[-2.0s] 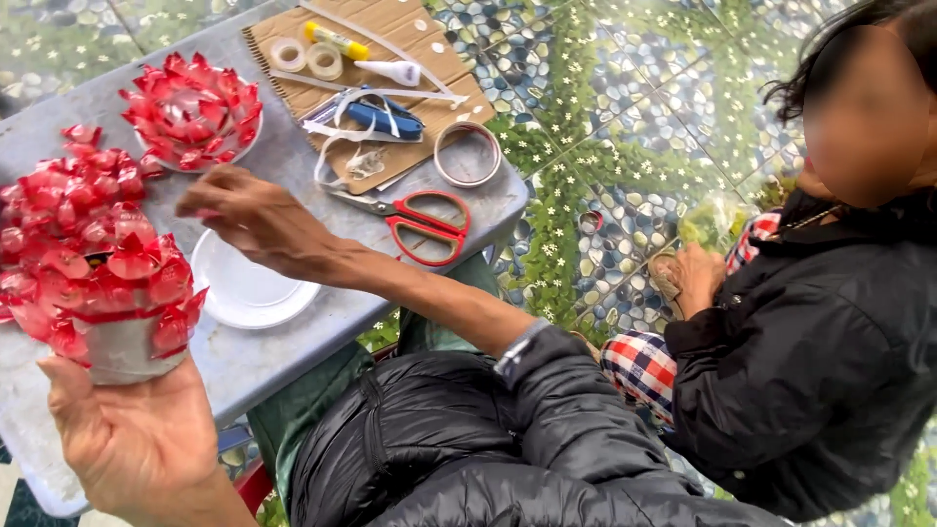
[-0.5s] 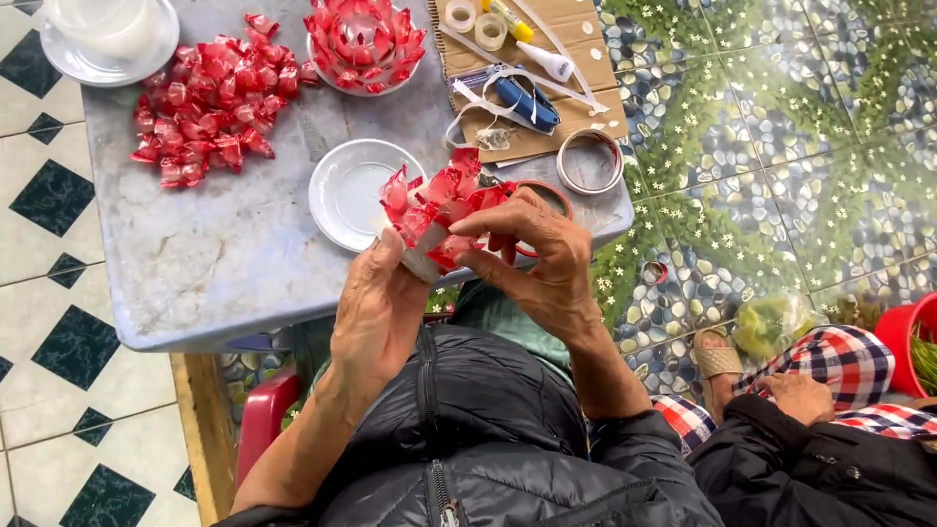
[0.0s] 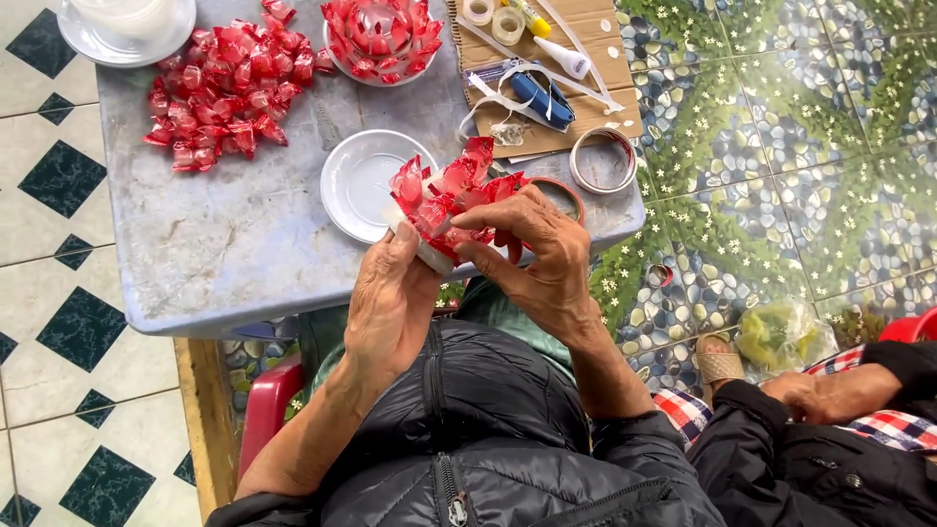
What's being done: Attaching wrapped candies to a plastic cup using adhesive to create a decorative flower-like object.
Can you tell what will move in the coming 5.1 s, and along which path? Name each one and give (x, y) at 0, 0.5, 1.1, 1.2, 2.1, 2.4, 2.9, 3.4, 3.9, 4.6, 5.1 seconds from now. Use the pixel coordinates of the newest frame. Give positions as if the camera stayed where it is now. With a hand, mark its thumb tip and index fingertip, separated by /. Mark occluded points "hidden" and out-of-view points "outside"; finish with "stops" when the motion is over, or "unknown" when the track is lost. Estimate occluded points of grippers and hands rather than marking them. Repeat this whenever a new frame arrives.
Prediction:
cup decorated with red candy petals: (451, 209) (439, 200) (442, 202) (433, 202) (418, 197) (418, 196) (410, 197) (412, 206) (431, 194) (422, 191) (420, 196)
red wrapped candy: (458, 239) (446, 236) (448, 240) (445, 240) (425, 234) (423, 237) hidden hidden hidden hidden hidden
left hand: (410, 226)/(435, 200) (436, 241)/(437, 199) (428, 237)/(424, 202) (431, 230)/(427, 190) (407, 226)/(397, 183) (400, 235)/(389, 184) (380, 235)/(371, 191) (374, 247)/(369, 190) (386, 226)/(380, 173) (359, 216)/(341, 155) (359, 229)/(347, 167)
right hand: (450, 240)/(454, 216) (443, 237)/(447, 212) (476, 233)/(476, 209) (479, 229)/(479, 208) (488, 228)/(489, 213) (519, 210)/(537, 154) (522, 220)/(537, 130) (508, 251)/(494, 120) (472, 249)/(480, 134) (446, 256)/(463, 150) (444, 250)/(463, 151)

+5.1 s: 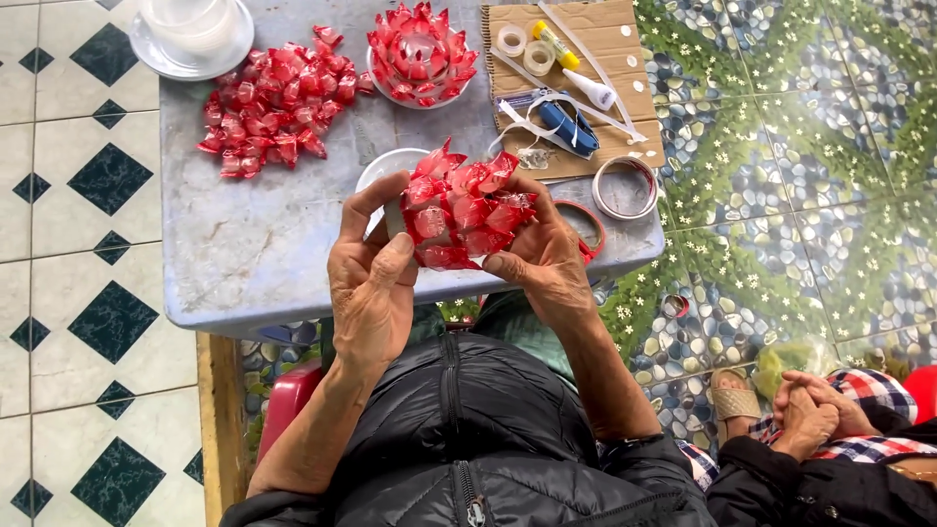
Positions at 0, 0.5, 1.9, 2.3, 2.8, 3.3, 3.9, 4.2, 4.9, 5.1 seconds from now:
cup decorated with red candy petals: (458, 211) (456, 215) (460, 204) (451, 205) (452, 206) (442, 212) (438, 215) (443, 215) (441, 224) (442, 223)
left hand: (401, 237)/(393, 181) (410, 238)/(381, 169) (413, 237)/(402, 158) (433, 235)/(387, 152) (389, 218)/(392, 156) (388, 220)/(377, 170) (386, 222)/(369, 186) (374, 224)/(378, 179) (388, 227)/(376, 179) (389, 227)/(380, 184)
right hand: (477, 262)/(499, 171) (473, 266)/(497, 175) (489, 243)/(502, 166) (472, 247)/(493, 166) (474, 251)/(495, 167) (460, 261)/(487, 182) (461, 264)/(488, 186) (464, 264)/(489, 189) (457, 272)/(485, 184) (455, 274)/(483, 185)

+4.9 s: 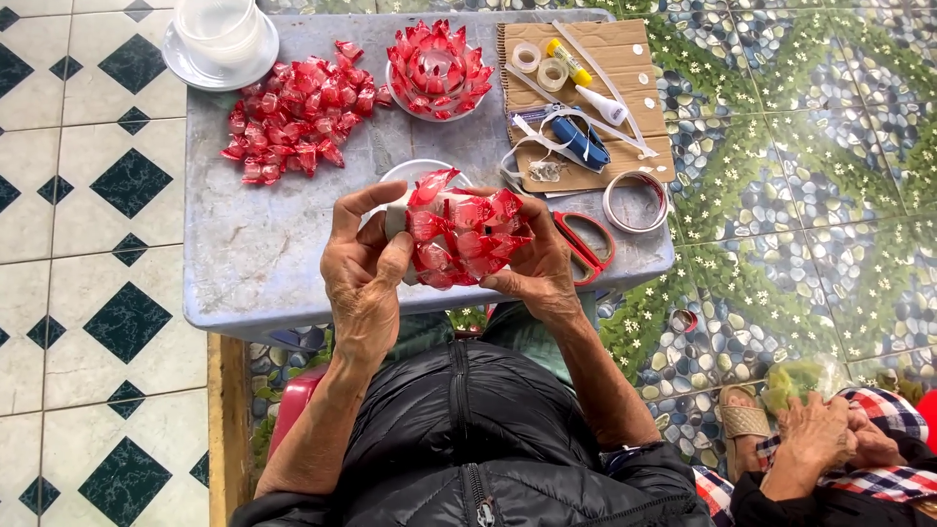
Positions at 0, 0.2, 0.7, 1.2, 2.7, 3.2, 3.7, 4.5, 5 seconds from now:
cup decorated with red candy petals: (458, 231) (459, 231) (460, 230) (457, 223) (454, 230) (461, 231) (467, 232) (474, 231) (477, 244)
left hand: (407, 233)/(397, 187) (408, 233)/(401, 192) (408, 230)/(411, 186) (402, 223)/(395, 199) (392, 215)/(423, 205) (398, 216)/(428, 205) (407, 218)/(434, 199) (427, 231)/(451, 194) (425, 236)/(448, 207)
right hand: (471, 279)/(501, 194) (470, 281)/(499, 195) (481, 271)/(504, 197) (479, 268)/(508, 191) (486, 281)/(503, 173) (513, 260)/(525, 173) (547, 218)/(557, 189) (532, 244)/(524, 165) (589, 238)/(536, 166)

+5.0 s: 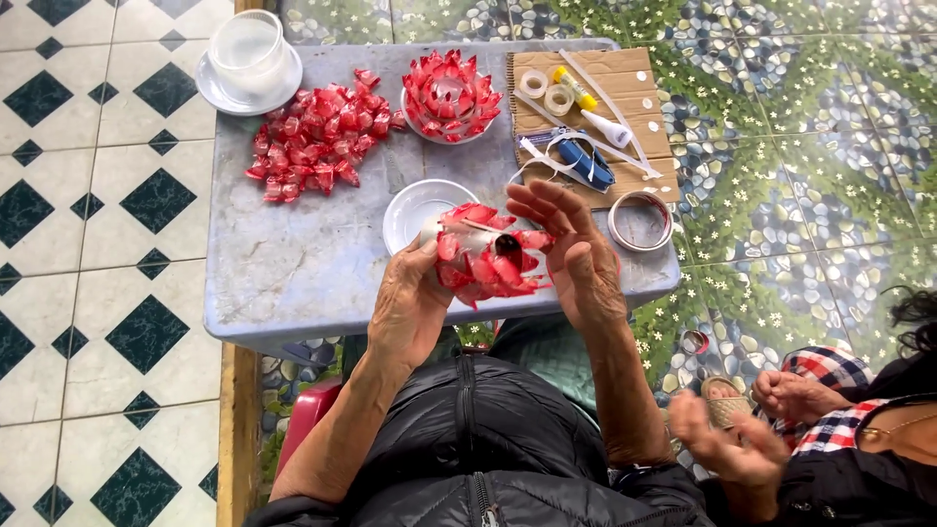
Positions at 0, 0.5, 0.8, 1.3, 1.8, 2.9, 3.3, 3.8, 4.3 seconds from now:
cup decorated with red candy petals: (483, 255) (482, 249) (489, 237) (451, 218) (436, 215) (435, 217) (433, 214) (449, 209) (467, 209)
left hand: (433, 246)/(456, 219) (425, 243)/(449, 224) (433, 232)/(449, 216) (423, 218)/(415, 207) (410, 231)/(411, 217) (382, 218)/(383, 201) (389, 225)/(399, 205) (405, 225)/(410, 200) (398, 216)/(416, 208)
right hand: (589, 247)/(540, 180) (509, 315)/(511, 191) (493, 288)/(508, 186) (446, 250)/(462, 179) (433, 245)/(441, 180) (455, 249)/(476, 188) (422, 254)/(448, 169) (440, 232)/(464, 174) (479, 235)/(487, 164)

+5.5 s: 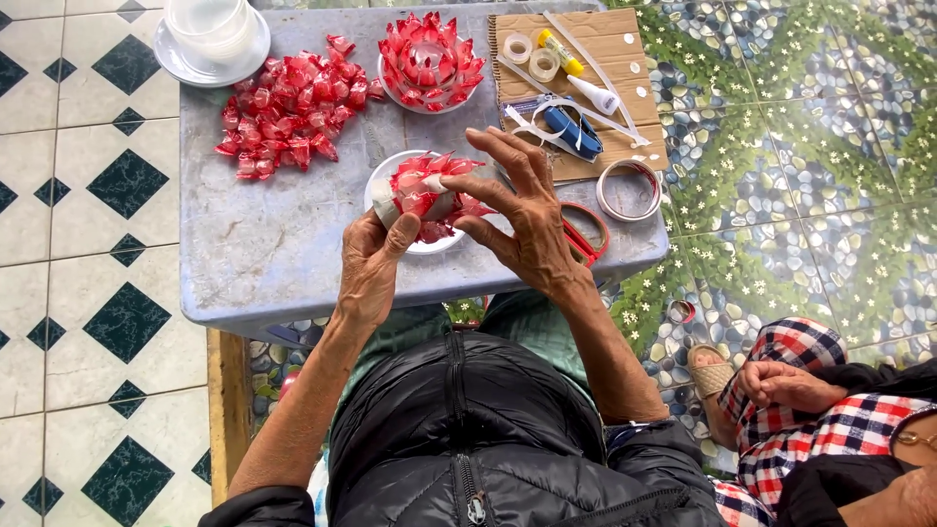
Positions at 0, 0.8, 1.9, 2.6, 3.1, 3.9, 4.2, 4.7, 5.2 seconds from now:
cup decorated with red candy petals: (432, 196) (441, 207) (441, 201) (277, 147) (225, 145) (356, 183) (364, 186) (376, 186) (386, 191)
red wrapped candy: hidden hidden hidden hidden hidden (420, 167) (423, 183) (436, 191) (435, 202)
left hand: (418, 214)/(432, 203) (433, 240)/(440, 237) (423, 226)/(446, 225) (220, 178)/(270, 137) (157, 179)/(198, 124) (345, 206)/(368, 200) (377, 202)/(379, 188) (381, 215)/(378, 193) (393, 229)/(390, 207)
right hand: (452, 223)/(443, 181) (504, 216)/(495, 171) (460, 210)/(485, 143) (342, 108)/(336, 71) (325, 150)/(332, 140) (429, 177)/(430, 153) (424, 199)/(422, 167) (437, 203)/(435, 172) (438, 215)/(436, 185)

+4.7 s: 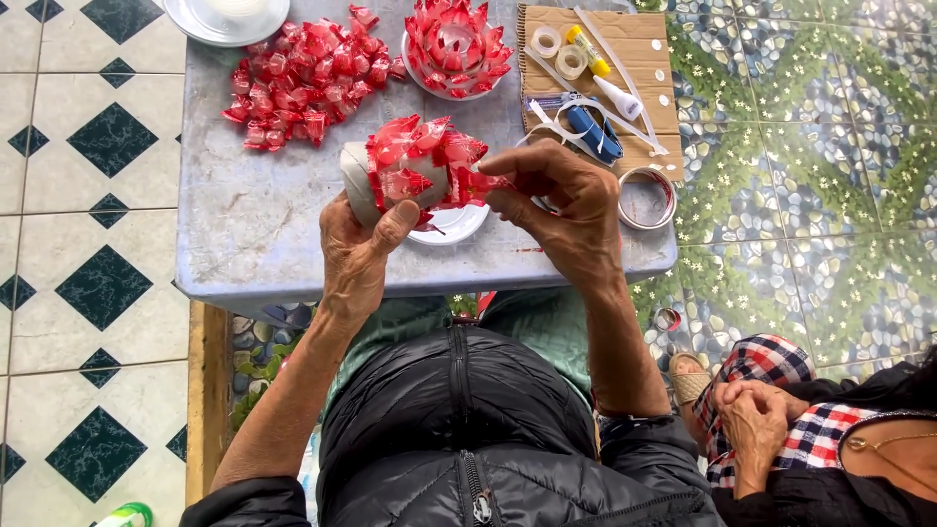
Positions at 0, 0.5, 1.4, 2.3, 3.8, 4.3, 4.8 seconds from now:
cup decorated with red candy petals: (413, 171) (421, 178) (430, 182) (432, 184) (431, 191) stops
red wrapped candy: (480, 183) (478, 194) (461, 202) (451, 202) (454, 207) stops
left hand: (415, 203)/(410, 178) (425, 218)/(422, 194) (444, 229)/(437, 219) (448, 226)/(432, 223) (444, 235)/(439, 230) (448, 236)/(441, 216) (456, 240)/(439, 213)
right hand: (480, 196)/(482, 163) (478, 208)/(481, 177) (470, 214)/(473, 180) (469, 203)/(455, 186) (464, 215)/(463, 184) (466, 216)/(468, 188) (470, 217)/(463, 199)

